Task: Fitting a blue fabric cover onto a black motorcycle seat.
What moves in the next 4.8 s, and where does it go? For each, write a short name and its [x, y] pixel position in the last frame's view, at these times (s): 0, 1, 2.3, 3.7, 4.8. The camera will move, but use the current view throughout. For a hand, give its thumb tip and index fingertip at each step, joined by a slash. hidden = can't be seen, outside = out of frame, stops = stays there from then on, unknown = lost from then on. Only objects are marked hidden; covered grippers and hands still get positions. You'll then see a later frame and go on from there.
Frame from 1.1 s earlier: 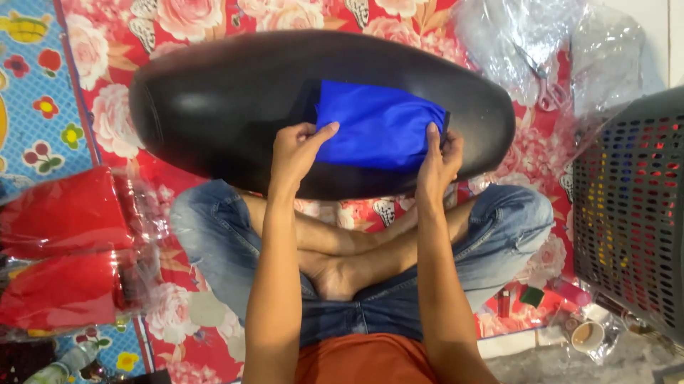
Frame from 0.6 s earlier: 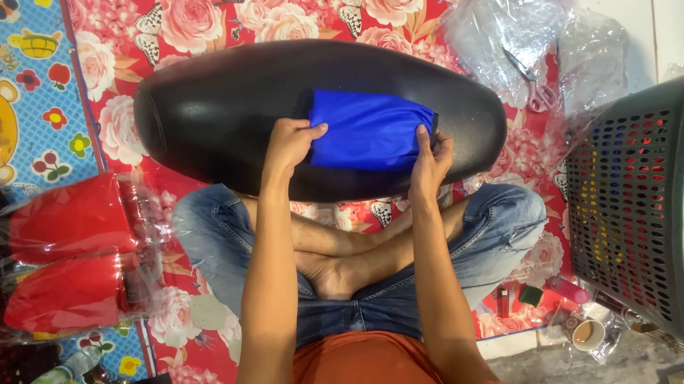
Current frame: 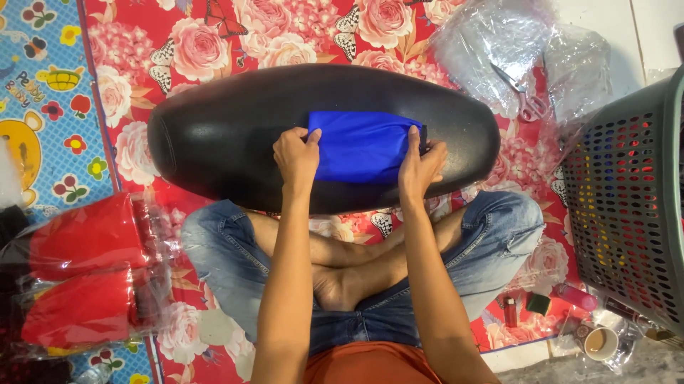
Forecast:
folded blue fabric cover: [363, 146] [360, 150] [359, 134] [367, 129] [359, 131]
left hand: [316, 131]/[309, 133] [314, 127]/[306, 129] [312, 129]/[303, 130] [367, 145]/[364, 101] [322, 137]/[313, 103]
right hand: [415, 129]/[423, 145] [419, 130]/[422, 144] [418, 110]/[426, 117] [368, 140]/[382, 100] [371, 147]/[379, 106]

